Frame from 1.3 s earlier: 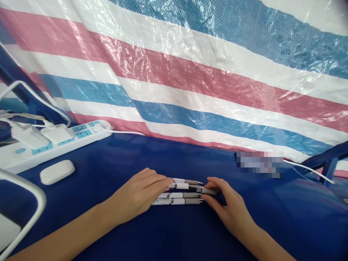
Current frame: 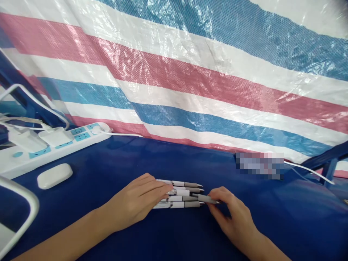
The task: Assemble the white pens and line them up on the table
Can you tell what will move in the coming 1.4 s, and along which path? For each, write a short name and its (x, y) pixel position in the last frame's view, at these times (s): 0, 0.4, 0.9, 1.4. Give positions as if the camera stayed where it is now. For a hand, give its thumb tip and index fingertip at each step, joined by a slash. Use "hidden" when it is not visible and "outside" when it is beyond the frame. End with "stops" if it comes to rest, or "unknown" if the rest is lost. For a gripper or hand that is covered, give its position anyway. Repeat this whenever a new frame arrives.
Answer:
right hand: (210, 202)/(208, 201) (209, 208)/(204, 201) (209, 210)/(209, 211) (208, 208)/(205, 203)

